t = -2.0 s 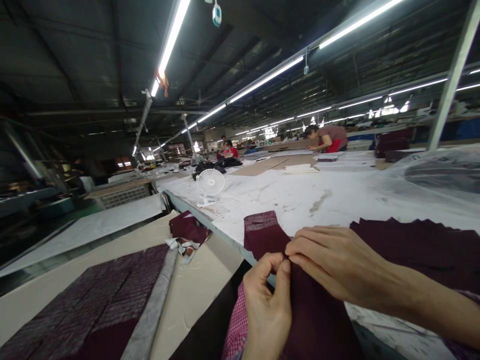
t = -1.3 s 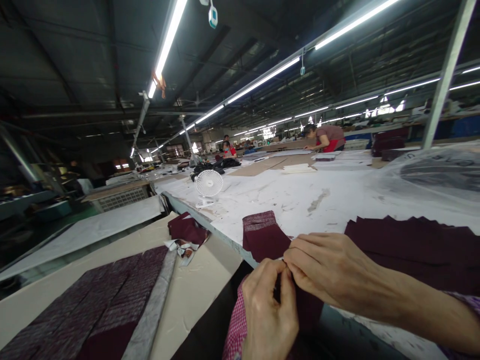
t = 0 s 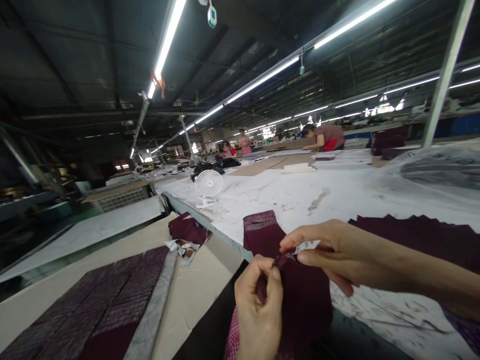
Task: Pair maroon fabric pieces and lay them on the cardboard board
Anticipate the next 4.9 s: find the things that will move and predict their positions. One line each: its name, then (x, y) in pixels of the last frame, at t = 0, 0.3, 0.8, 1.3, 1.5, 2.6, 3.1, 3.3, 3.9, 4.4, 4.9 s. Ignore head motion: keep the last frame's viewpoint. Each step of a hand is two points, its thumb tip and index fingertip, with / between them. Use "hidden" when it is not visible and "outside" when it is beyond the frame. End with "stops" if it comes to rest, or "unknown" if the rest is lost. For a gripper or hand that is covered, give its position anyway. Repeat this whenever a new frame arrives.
maroon fabric piece: (302, 303) (305, 305) hidden (290, 311) (276, 311) (276, 328) (276, 336) (272, 337) (259, 334) (260, 327) (292, 322)
left hand: (275, 264)/(280, 281) (278, 265)/(284, 277) (286, 282)/(286, 267) (275, 270)/(280, 272) (271, 268)/(276, 269) (278, 287)/(276, 278) (277, 291)/(277, 288) (279, 299)/(276, 283) (270, 278)/(273, 283) (271, 272)/(269, 274) (269, 272)/(263, 292)
right hand: (296, 250)/(282, 251) (296, 258)/(299, 271) (297, 260)/(301, 272) (292, 261)/(298, 278) (288, 264)/(281, 275) (282, 280)/(288, 302) (280, 287)/(288, 313) (278, 283)/(285, 307) (276, 280)/(284, 305) (275, 265)/(289, 296) (298, 270)/(306, 283)

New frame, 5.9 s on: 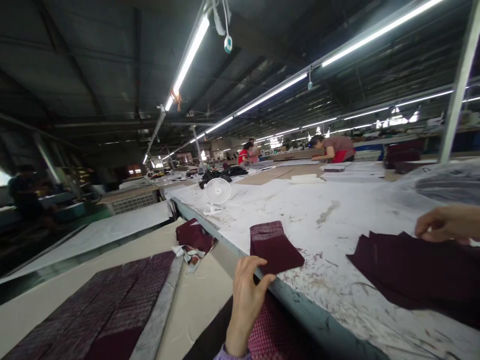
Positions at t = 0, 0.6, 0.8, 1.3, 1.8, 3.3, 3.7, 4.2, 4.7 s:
maroon fabric piece: (416, 272) (399, 283) (399, 283) (399, 283) (426, 260) hidden hidden hidden hidden
maroon fabric piece: (276, 253) (276, 253) (276, 253) (276, 253) (276, 253) (323, 214) (295, 285) (322, 292) (320, 284)
left hand: (270, 272)/(268, 265) (267, 268)/(269, 266) (267, 272)/(271, 269) (267, 267)/(271, 269) (265, 266)/(269, 268) (269, 238)/(272, 239) (290, 271)/(287, 255) (289, 264)/(284, 251) (308, 257)/(314, 254)
right hand: (409, 218)/(419, 232) (315, 243)/(313, 250) (311, 244)/(315, 255) (320, 268)/(309, 236) (427, 224)/(419, 213) (319, 200)/(322, 204) (302, 288)/(292, 280) (320, 265)/(306, 250) (329, 248)/(321, 249)

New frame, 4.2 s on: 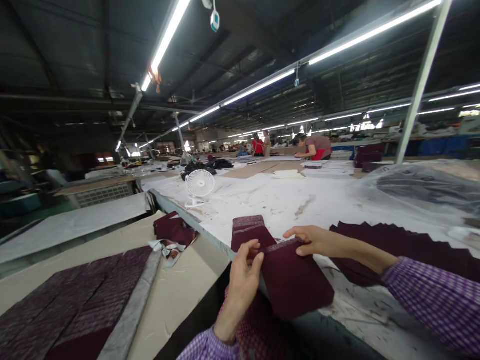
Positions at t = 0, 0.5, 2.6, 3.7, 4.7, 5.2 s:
maroon fabric piece: (295, 278) (294, 271) (291, 271) (290, 271) (302, 263) (305, 256)
left hand: (267, 254)/(264, 243) (286, 247)/(291, 244) (268, 246)/(274, 251) (258, 247)/(261, 250) (247, 255)/(256, 252) (247, 241)/(250, 246)
right hand: (295, 254)/(283, 241) (304, 239)/(297, 239) unknown

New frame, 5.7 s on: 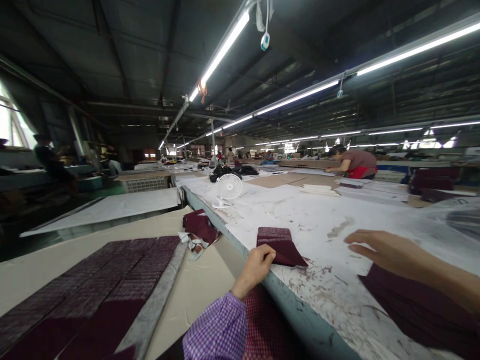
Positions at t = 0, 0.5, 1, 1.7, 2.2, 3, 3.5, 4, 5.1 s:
maroon fabric piece: (283, 252) (279, 246) (337, 203) (320, 311) (355, 335) (361, 348) (362, 349) (358, 347) (361, 350)
left hand: (274, 253)/(278, 260) (259, 240)/(263, 245) (281, 252)/(281, 254) (301, 289)/(296, 267) (337, 289)/(340, 285) (343, 291)/(353, 298) (343, 293)/(356, 303) (323, 290)/(329, 299) (306, 290)/(312, 300)
right hand: (349, 249)/(347, 248) (288, 243)/(297, 251) (339, 198)/(335, 211) (327, 284)/(309, 263) (370, 315)/(341, 284) (369, 293)/(367, 299) (380, 291)/(364, 293) (377, 307)/(347, 302) (350, 299)/(317, 295)

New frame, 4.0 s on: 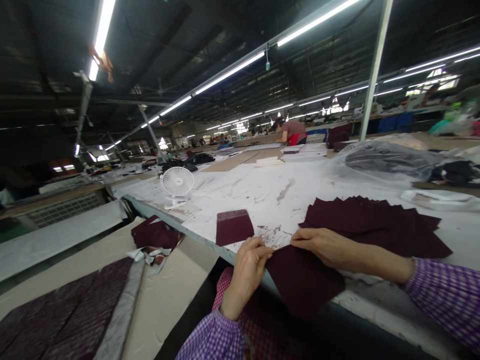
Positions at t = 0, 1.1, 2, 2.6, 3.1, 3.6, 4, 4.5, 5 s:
maroon fabric piece: (303, 280) (305, 280) (341, 227) hidden hidden hidden hidden hidden hidden
maroon fabric piece: (234, 227) (234, 227) (234, 227) (234, 227) (230, 228) (283, 170) (279, 266) (287, 269) (297, 266)
left hand: (272, 251)/(278, 256) (258, 258)/(265, 263) (228, 247)/(232, 246) (206, 230)/(209, 227) (213, 230)/(217, 231) (226, 220)/(231, 221) (269, 253)/(261, 233) (262, 232)/(262, 229) (281, 240)/(290, 239)
right hand: (309, 246)/(291, 251) (292, 248)/(269, 257) (338, 195)/(339, 193) (219, 246)/(220, 242) (230, 218)/(231, 224) (282, 164)/(285, 170) (278, 232)/(268, 220) (293, 245)/(275, 229) (302, 229)/(294, 230)

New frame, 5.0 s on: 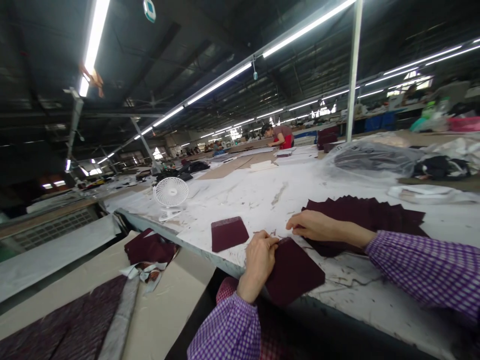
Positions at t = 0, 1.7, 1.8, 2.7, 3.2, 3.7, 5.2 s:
maroon fabric piece: (293, 270) (289, 270) (289, 270) (288, 272) (290, 270) (333, 226) hidden
maroon fabric piece: (229, 234) (229, 234) (229, 234) (229, 234) (229, 234) (229, 234) (261, 187)
left hand: (275, 244)/(285, 243) (258, 251)/(263, 254) (258, 251)/(263, 255) (250, 252)/(256, 255) (234, 250)/(236, 245) (226, 243)/(231, 245) (229, 251)/(234, 249)
right hand: (295, 232)/(288, 234) (300, 243)/(281, 249) (300, 244)/(279, 249) (283, 243)/(261, 253) (278, 249)/(274, 247) (323, 199)/(321, 194) (263, 178)/(262, 183)

